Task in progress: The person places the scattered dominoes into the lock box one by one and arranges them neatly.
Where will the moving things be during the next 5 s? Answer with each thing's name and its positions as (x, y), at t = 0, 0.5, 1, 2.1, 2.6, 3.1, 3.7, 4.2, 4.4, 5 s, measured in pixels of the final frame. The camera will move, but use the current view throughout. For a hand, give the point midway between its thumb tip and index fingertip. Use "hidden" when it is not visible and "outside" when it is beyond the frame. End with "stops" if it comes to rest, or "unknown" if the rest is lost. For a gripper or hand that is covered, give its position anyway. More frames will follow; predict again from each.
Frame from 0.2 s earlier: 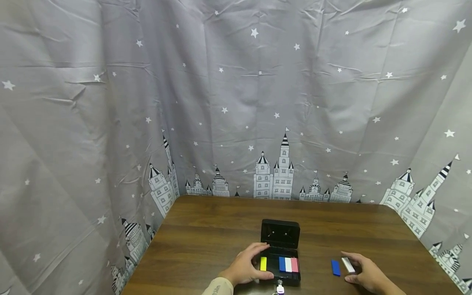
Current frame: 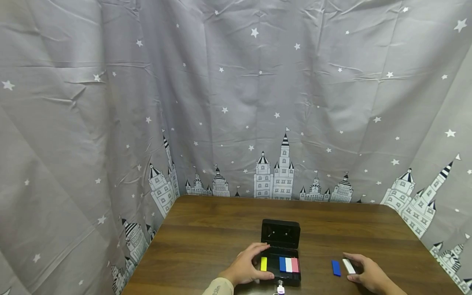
white domino: (349, 265) (349, 267) (340, 262) (302, 255) (284, 254) (273, 258) (271, 262) stops
right hand: (335, 265) (336, 267) (326, 262) (290, 255) (272, 254) (261, 259) (260, 263) (259, 264) (260, 262) (266, 255)

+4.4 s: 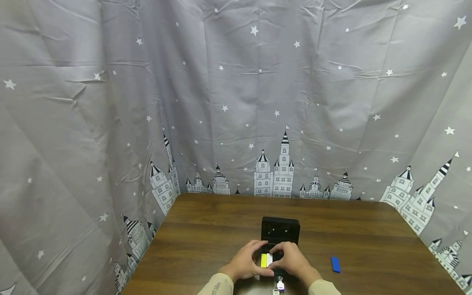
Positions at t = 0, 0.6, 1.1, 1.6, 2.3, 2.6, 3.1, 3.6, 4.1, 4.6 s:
blue domino: (336, 264) (336, 264) (336, 264) (336, 264) (336, 264) (335, 263) (335, 263) (328, 257) (308, 253) (296, 253)
right hand: (260, 259) (266, 252) (278, 251) (296, 252) (320, 261) (322, 262) (322, 262) (314, 257) (296, 253) (283, 252)

